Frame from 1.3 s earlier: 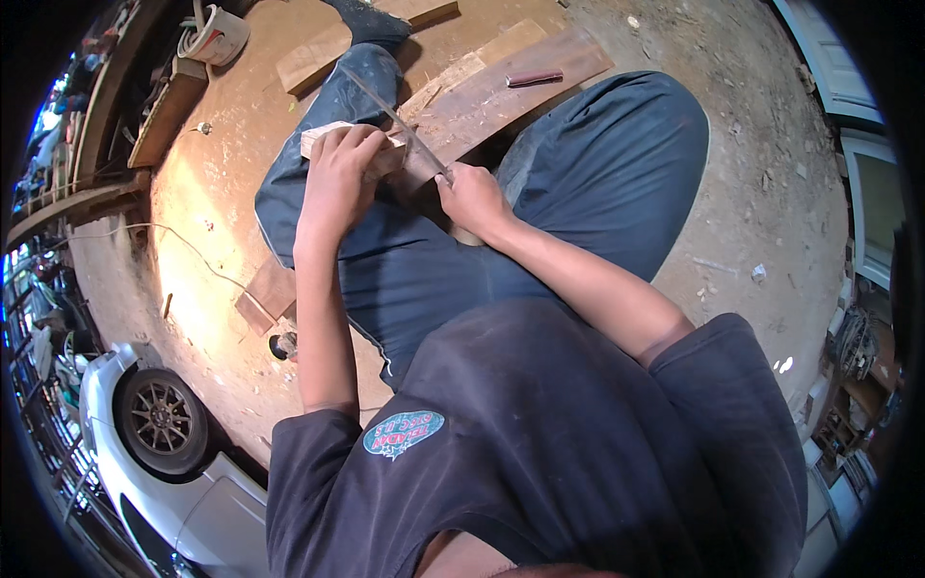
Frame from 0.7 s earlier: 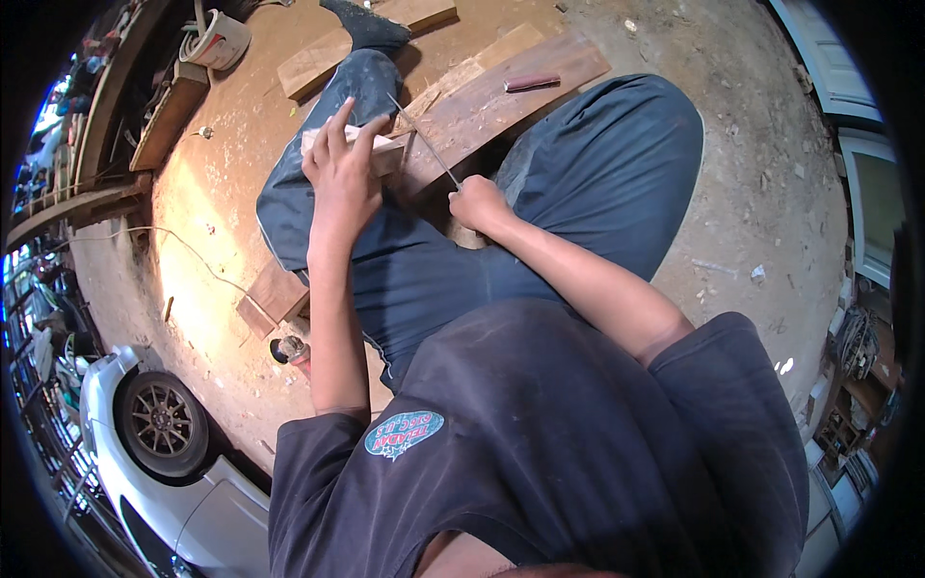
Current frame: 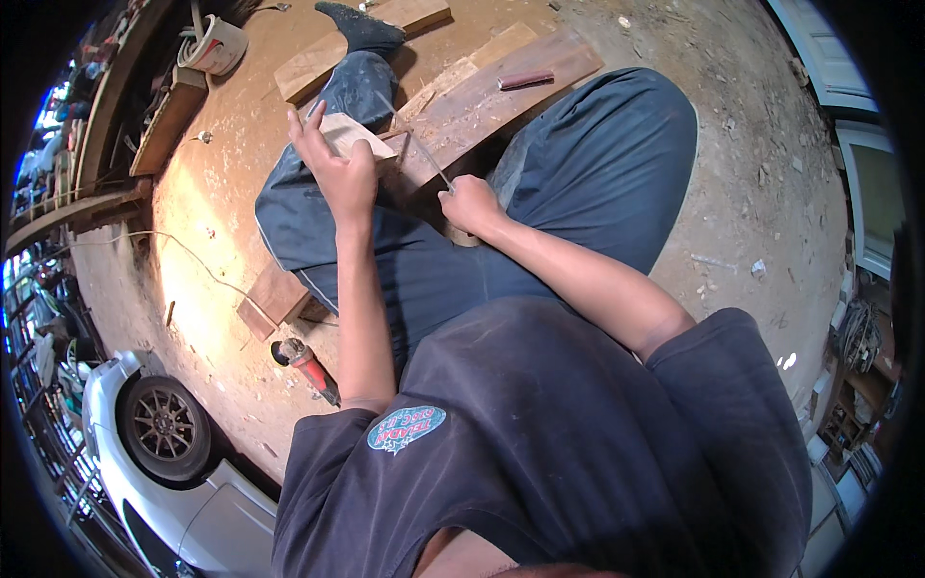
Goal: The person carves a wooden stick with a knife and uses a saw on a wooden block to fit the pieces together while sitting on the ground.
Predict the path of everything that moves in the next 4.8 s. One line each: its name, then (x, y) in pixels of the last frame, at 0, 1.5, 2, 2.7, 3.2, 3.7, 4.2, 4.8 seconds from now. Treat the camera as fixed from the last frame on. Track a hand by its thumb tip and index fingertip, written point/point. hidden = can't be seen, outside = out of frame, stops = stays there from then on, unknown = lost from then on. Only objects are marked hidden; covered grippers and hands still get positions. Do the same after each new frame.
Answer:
left hand: (351, 143)/(324, 105) (364, 124)/(329, 93) (364, 123)/(328, 91) (360, 128)/(324, 97) (373, 140)/(352, 86) (372, 149)/(345, 107) (342, 146)/(312, 118) (349, 118)/(313, 112)
right hand: (436, 190)/(449, 193) (431, 184)/(445, 192) (432, 184)/(447, 193) (439, 188)/(453, 198) (436, 187)/(452, 201) (437, 193)/(451, 199) (429, 194)/(448, 210) (424, 171)/(439, 197)

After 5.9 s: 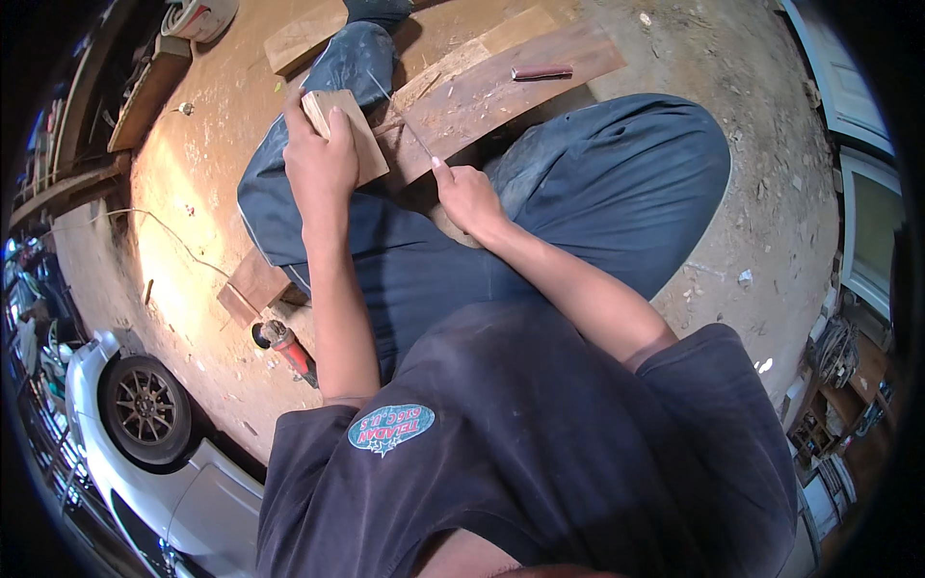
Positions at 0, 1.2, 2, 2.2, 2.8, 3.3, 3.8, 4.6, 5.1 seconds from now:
left hand: (337, 104)/(304, 91) (331, 111)/(301, 96) (338, 113)/(306, 99) (332, 112)/(300, 98) (343, 113)/(311, 91) (352, 116)/(320, 86) (359, 116)/(330, 83) stops

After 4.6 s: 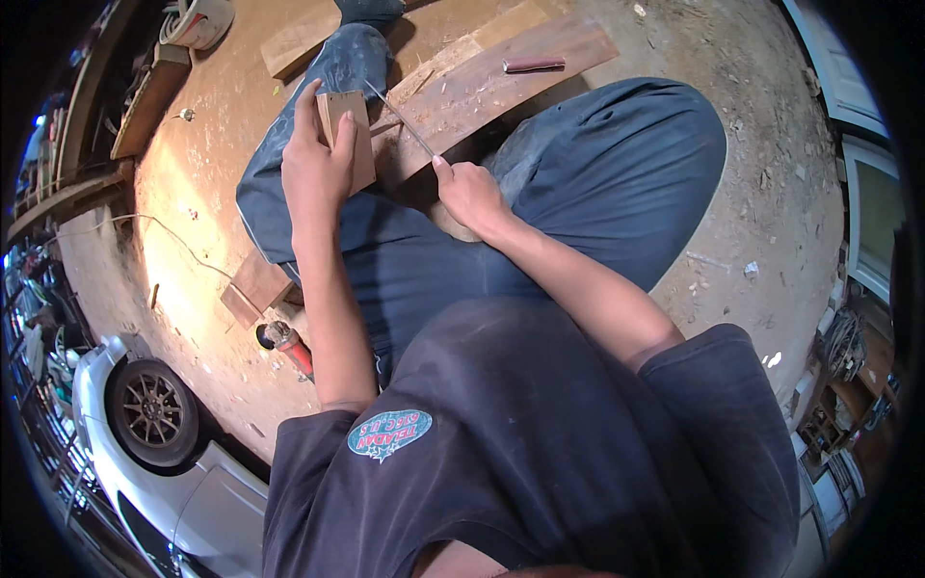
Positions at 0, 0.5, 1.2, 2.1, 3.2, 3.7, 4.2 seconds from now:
drilled wooden block with stick handle: (353, 139) (353, 134) (353, 134) (350, 137) (365, 135) (358, 136) (290, 217)
long knife with wooden handle: (419, 140) (418, 136) (402, 131) (406, 145) (415, 131) (422, 133) (416, 102)
left hand: (350, 113)/(318, 84) (349, 109)/(317, 80) (350, 109)/(318, 82) (353, 122)/(323, 78) (364, 129)/(343, 79) (354, 136)/(327, 93) (251, 214)/(252, 187)
right hand: (435, 157)/(449, 185) (429, 156)/(442, 181) (427, 157)/(438, 184) (426, 161)/(440, 189) (432, 155)/(444, 180) (438, 155)/(454, 179) (454, 135)/(473, 130)

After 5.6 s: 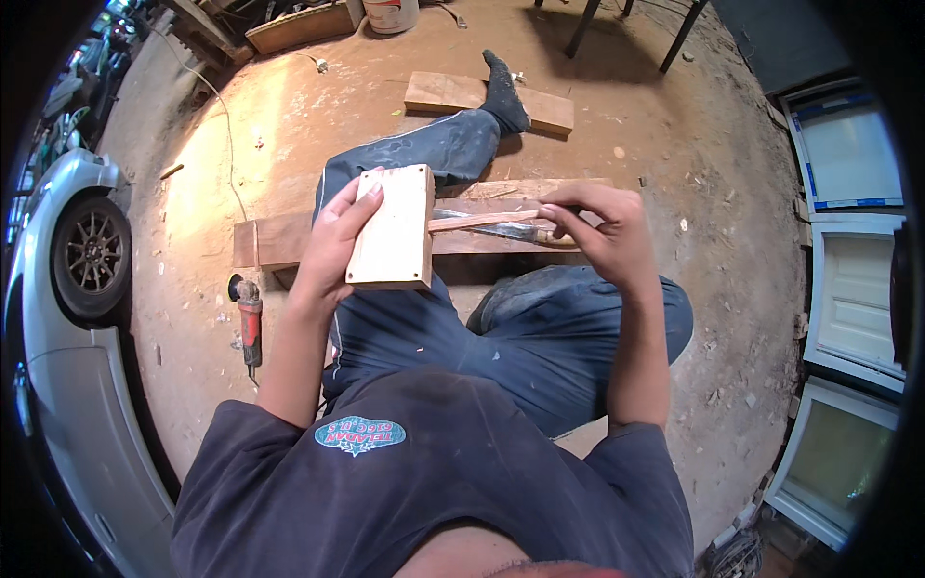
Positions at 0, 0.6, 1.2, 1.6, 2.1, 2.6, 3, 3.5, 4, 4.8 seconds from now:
drilled wooden block with stick handle: (393, 227) (415, 218) (415, 145) (471, 144) (514, 133) (568, 132) (566, 137) (542, 145) (527, 147) (464, 175)
left hand: (381, 190)/(396, 179) (373, 147)/(418, 158) (370, 151)/(382, 173) (397, 98)/(419, 148) (497, 204)/(497, 208) (516, 253)/(509, 256) (510, 248)/(512, 263) (499, 246)/(507, 269) (488, 255)/(497, 274) (447, 159)/(449, 164)
right hand: (553, 205)/(549, 201) (548, 233)/(555, 226) (531, 234)/(538, 249) (519, 212)/(510, 252) (530, 207)/(504, 227) (534, 202)/(510, 212) (537, 204)/(501, 212) (512, 211)/(490, 223) (496, 229)/(484, 231) (486, 238)/(494, 240)

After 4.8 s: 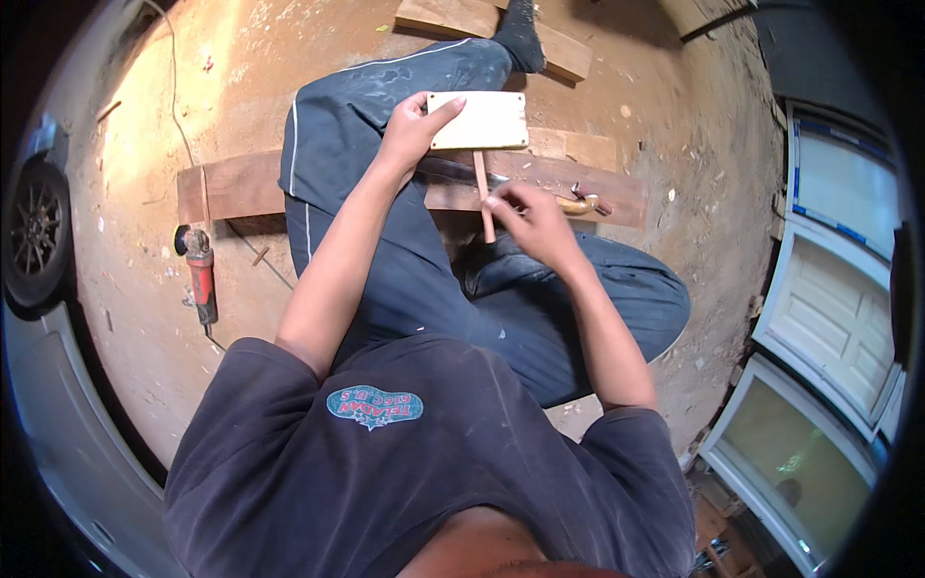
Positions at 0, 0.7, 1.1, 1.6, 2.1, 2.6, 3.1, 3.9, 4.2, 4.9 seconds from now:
drilled wooden block with stick handle: (478, 121) (460, 91) (441, 72) (459, 122) (439, 165) (441, 156) (434, 152) (444, 154) stops
long knife with wooden handle: (506, 184) (505, 189) (550, 183) (538, 226) (512, 212) (521, 198) (500, 179) (517, 192) (508, 188) (490, 184)
left hand: (462, 101)/(458, 103) (436, 73)/(434, 76) (422, 81)/(403, 64) (451, 131)/(436, 112) (436, 195)/(421, 154) (440, 174)/(422, 136) (439, 170)/(419, 133) (455, 161)/(443, 153) stops
right hand: (496, 201)/(503, 202) (556, 211)/(565, 197) (600, 219)/(614, 210) (497, 256)/(501, 254) (475, 240)/(473, 249) (490, 218)/(487, 236) (489, 213)/(494, 216) (500, 213)/(495, 217) (495, 215)/(492, 217) (498, 225)/(506, 202)

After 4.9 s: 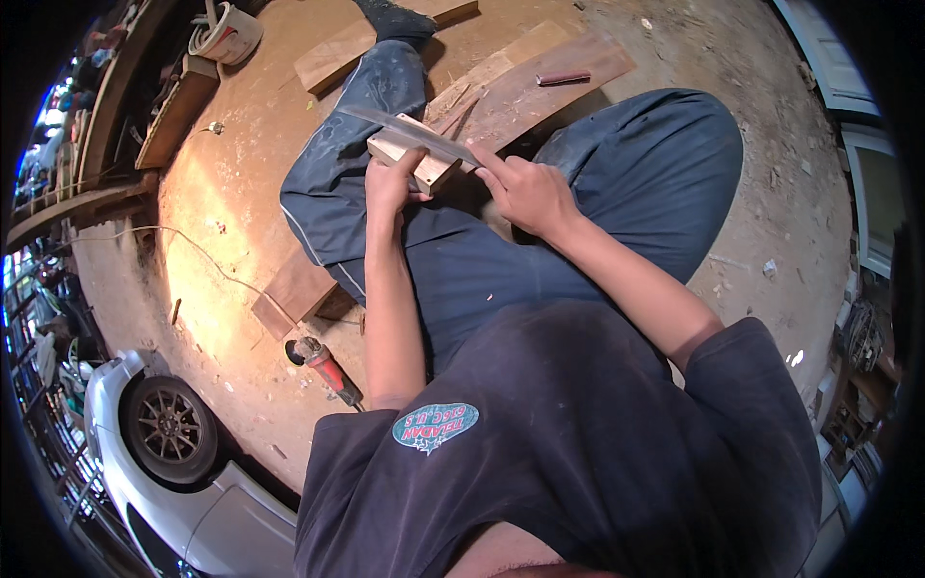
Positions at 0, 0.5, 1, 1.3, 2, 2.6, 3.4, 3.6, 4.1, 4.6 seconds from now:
drilled wooden block with stick handle: (415, 155) (422, 151) (420, 151) (419, 150) (401, 138) (402, 104) (411, 116) (419, 108) (429, 107) (430, 106)
long knife with wooden handle: (435, 143) (478, 118) (479, 133) (472, 142) (473, 145) (459, 143) (449, 138) (450, 131) (459, 108) (469, 132)
left hand: (424, 147)/(420, 147) (430, 146)/(423, 145) (427, 148)/(425, 147) (428, 148)/(423, 146) (396, 128)/(345, 126) (408, 94)/(350, 86) (403, 94)/(359, 92) (415, 86)/(369, 84) (428, 76)/(385, 82) (419, 79)/(376, 77)
right hand: (494, 166)/(489, 143) (505, 156)/(502, 135) (507, 163)/(500, 137) (503, 165)/(500, 140) (492, 166)/(498, 155) (473, 175)/(476, 167) (470, 172)/(472, 167) (474, 172)/(476, 167) (477, 156)/(477, 161) (472, 166)/(474, 180)

